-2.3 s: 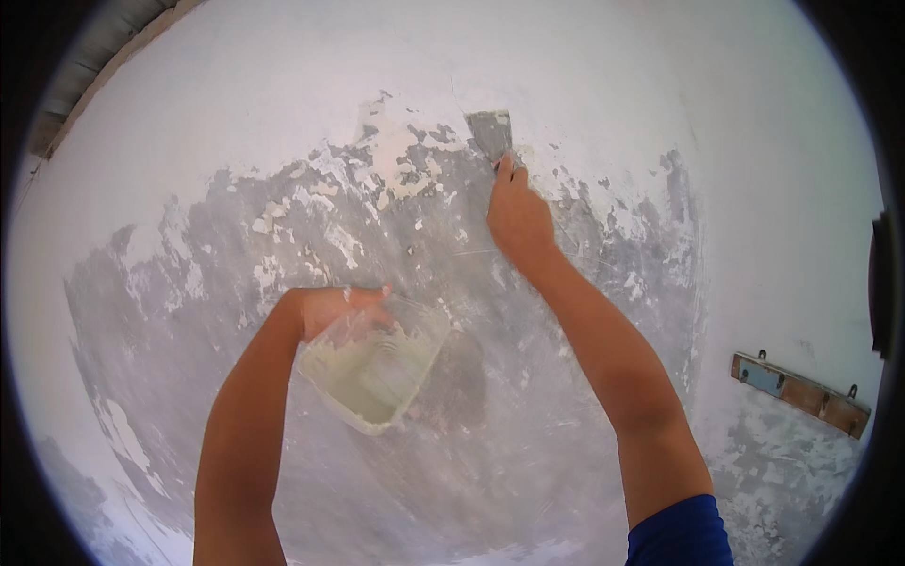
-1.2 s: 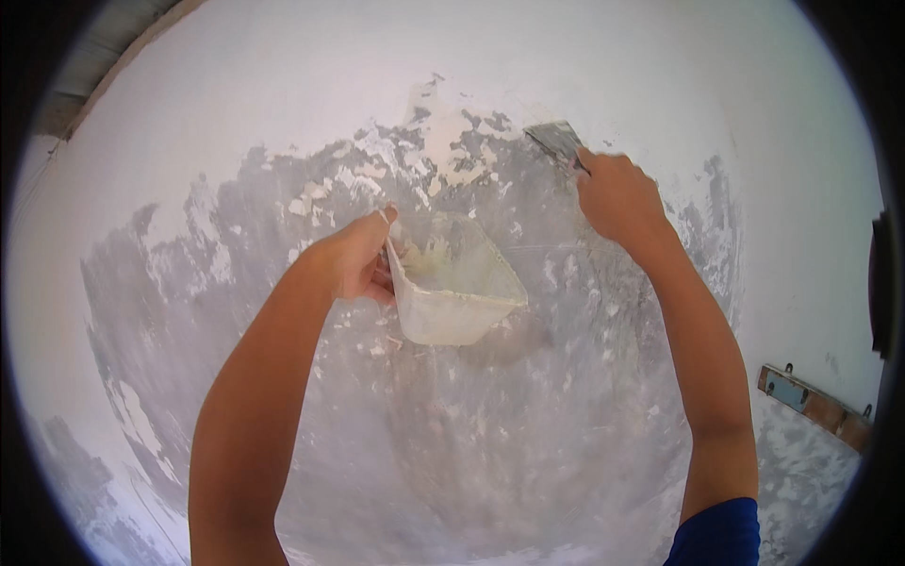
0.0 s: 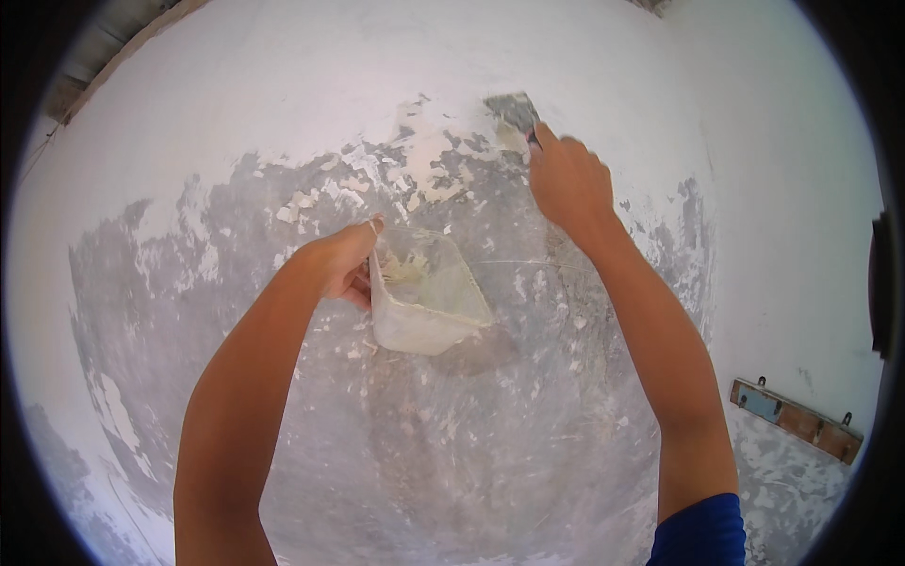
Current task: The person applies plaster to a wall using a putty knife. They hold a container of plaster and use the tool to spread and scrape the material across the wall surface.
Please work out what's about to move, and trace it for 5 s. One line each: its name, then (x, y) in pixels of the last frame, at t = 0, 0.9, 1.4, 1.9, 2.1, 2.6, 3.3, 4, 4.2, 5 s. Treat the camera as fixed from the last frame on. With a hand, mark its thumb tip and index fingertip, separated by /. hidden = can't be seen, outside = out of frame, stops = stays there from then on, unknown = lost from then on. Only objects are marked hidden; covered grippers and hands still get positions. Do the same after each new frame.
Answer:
clear plastic plaster container: (427, 293) (420, 304) (422, 304) (421, 309) (424, 317) (373, 347) (340, 462) outside outside outside
putty knife: (520, 122) (540, 181) (545, 146) (555, 170) (549, 207) (563, 168) (476, 454) outside outside outside
left hand: (381, 218)/(387, 257) (380, 226)/(382, 262) (379, 229)/(388, 267) (379, 231)/(383, 266) (374, 241)/(382, 275) (322, 273)/(339, 298) (269, 414)/(294, 419) outside outside outside
right hand: (541, 158)/(543, 147) (555, 233)/(558, 200) (567, 182)/(567, 168) (582, 206)/(582, 200) (568, 251)/(570, 228) (584, 201)/(587, 181) (515, 478)/(492, 449) outside outside outside

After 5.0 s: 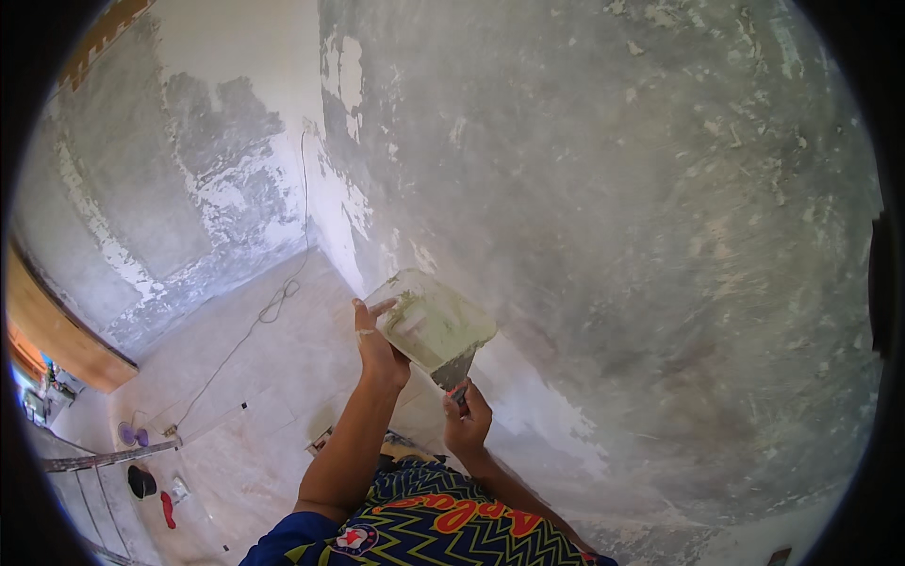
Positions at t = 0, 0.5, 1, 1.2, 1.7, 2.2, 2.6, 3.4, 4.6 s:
clear plastic plaster container: (430, 321) (427, 309) (400, 299) (412, 311) (443, 318) (445, 315) (453, 315) (478, 327) (484, 322)
putty knife: (454, 378) (448, 379) (499, 380) (513, 376) (533, 350) (545, 352) (562, 359) (529, 360) (509, 362)
left hand: (354, 301)/(396, 299) (354, 292)/(392, 289) (326, 282)/(356, 265) (341, 292)/(365, 269) (377, 295)/(409, 295) (387, 291)/(405, 287) (397, 293)/(409, 283) (441, 292)/(445, 277) (441, 292)/(445, 279)
right hand: (446, 396)/(452, 384) (441, 398)/(447, 381) (516, 408)/(519, 386) (546, 406)/(539, 390) (540, 386)/(530, 386) (561, 387)/(557, 392) (565, 375)/(570, 359) (539, 382)/(545, 359) (517, 400)/(522, 395)

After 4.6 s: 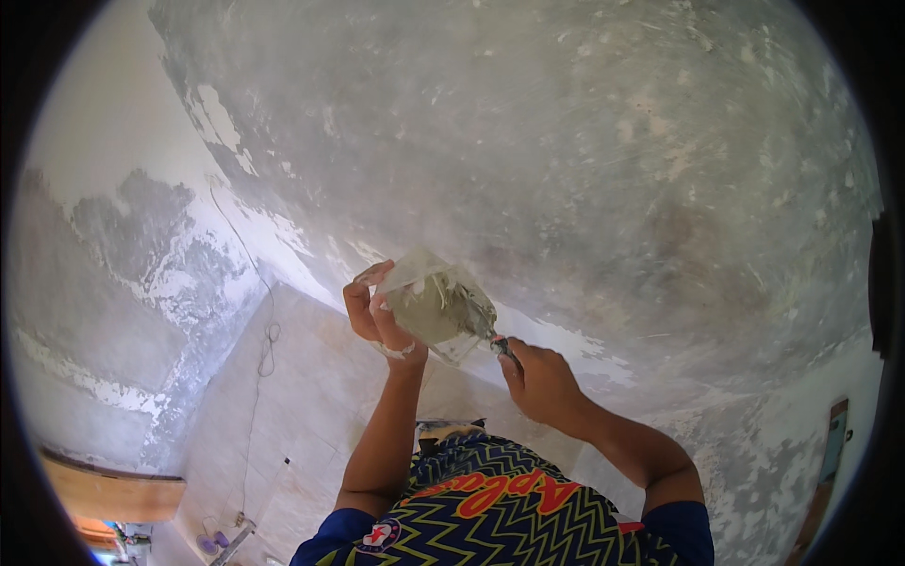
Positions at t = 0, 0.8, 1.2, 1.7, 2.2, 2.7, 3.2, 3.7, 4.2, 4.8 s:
clear plastic plaster container: (434, 303) (446, 303) (434, 304) (432, 306) (447, 322) (445, 310) (544, 233) (726, 41) outside outside
putty knife: (482, 327) (462, 346) (486, 327) (475, 330) (491, 324) (478, 327) (696, 218) hidden hidden hidden
left hand: (377, 295)/(377, 278) (400, 288)/(392, 270) (362, 282)/(379, 274) (359, 283)/(379, 271) (408, 298)/(405, 282) (384, 280)/(406, 270) (484, 127)/(538, 156) outside unknown
right hand: (506, 362)/(510, 354) (480, 351)/(475, 362) (503, 362)/(501, 340) (512, 366)/(509, 337) (509, 356)/(512, 333) (504, 354)/(503, 334) (699, 289)/(690, 252) unknown

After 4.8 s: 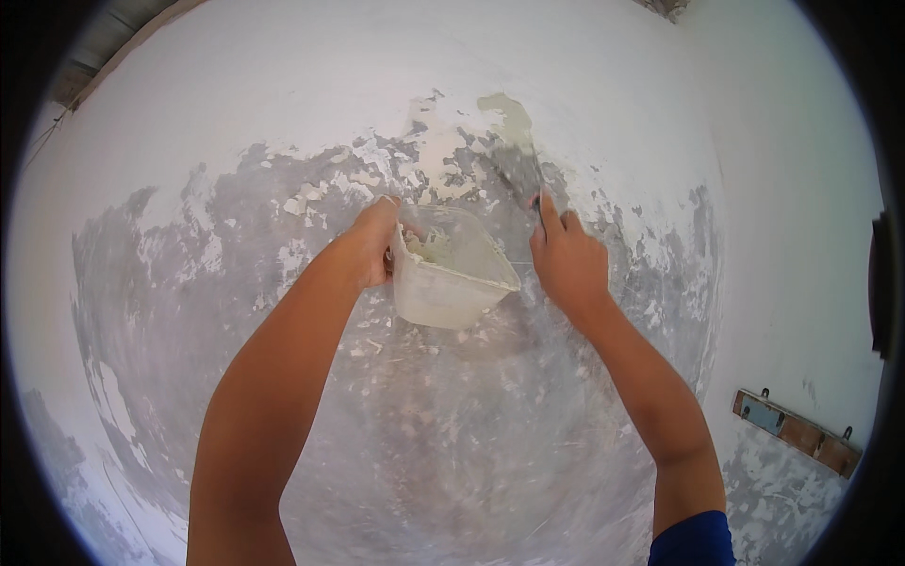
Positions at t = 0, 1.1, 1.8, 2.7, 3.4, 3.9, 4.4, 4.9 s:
putty knife: (526, 184) (557, 230) (569, 279) (526, 136) (587, 268) (548, 190) (572, 286) (561, 150)
right hand: (540, 233)/(546, 190) (582, 269)/(576, 223) (577, 328)/(586, 289) (555, 174)/(549, 145) (605, 313)/(612, 275) (552, 248)/(567, 213) (579, 339)/(597, 301) (559, 199)/(580, 169)

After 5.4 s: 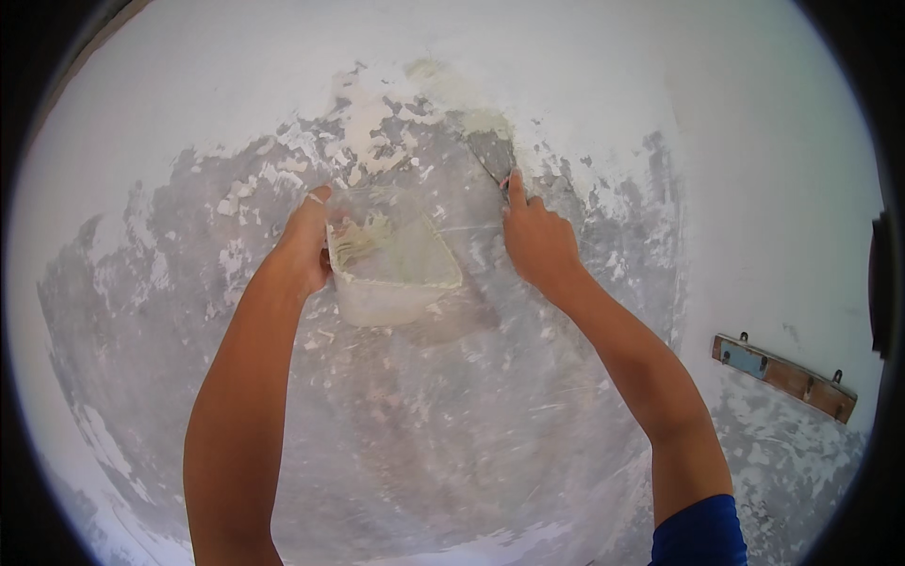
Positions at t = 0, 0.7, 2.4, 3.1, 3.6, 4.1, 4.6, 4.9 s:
putty knife: (496, 161) (494, 149) (495, 125) (528, 168) (504, 209) (531, 157) (507, 110) (495, 146)
right hand: (514, 220)/(521, 175) (508, 205)/(519, 158) (527, 165)/(526, 134) (539, 215)/(556, 178) (504, 262)/(526, 227) (536, 210)/(558, 179) (505, 150)/(514, 147) (511, 196)/(520, 174)

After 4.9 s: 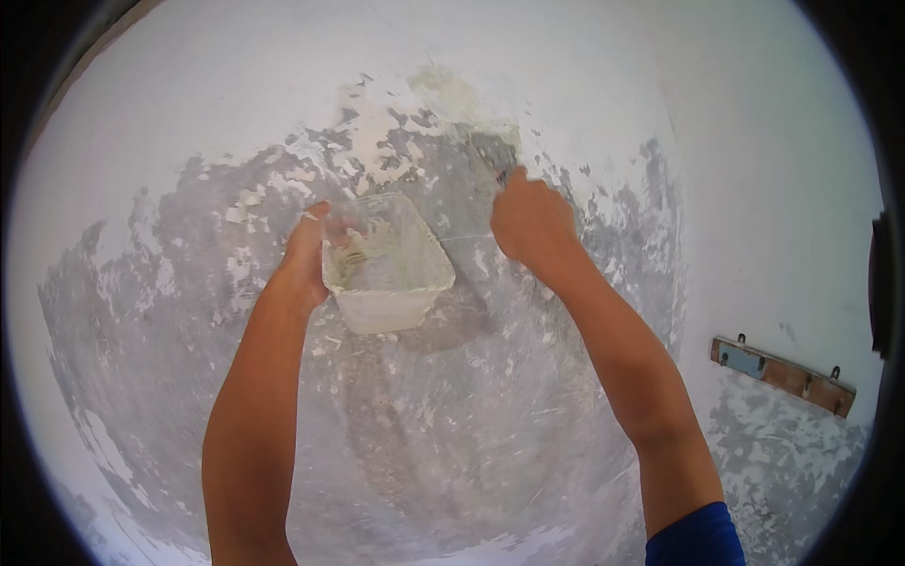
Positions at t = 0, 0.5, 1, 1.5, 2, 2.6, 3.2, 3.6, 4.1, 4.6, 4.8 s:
putty knife: (498, 158) (468, 105) (502, 129) (543, 198) (558, 161) (558, 237) (515, 258) (522, 176) (544, 199) (528, 271) (489, 160)
right hand: (513, 207)/(522, 185) (488, 138)/(499, 117) (534, 146)/(530, 128) (577, 233)/(573, 199) (591, 189)/(590, 181) (586, 254)/(586, 231) (517, 308)/(536, 274) (534, 216)/(545, 178) (563, 237)/(564, 204) (534, 308)/(546, 262) (508, 204)/(515, 163)

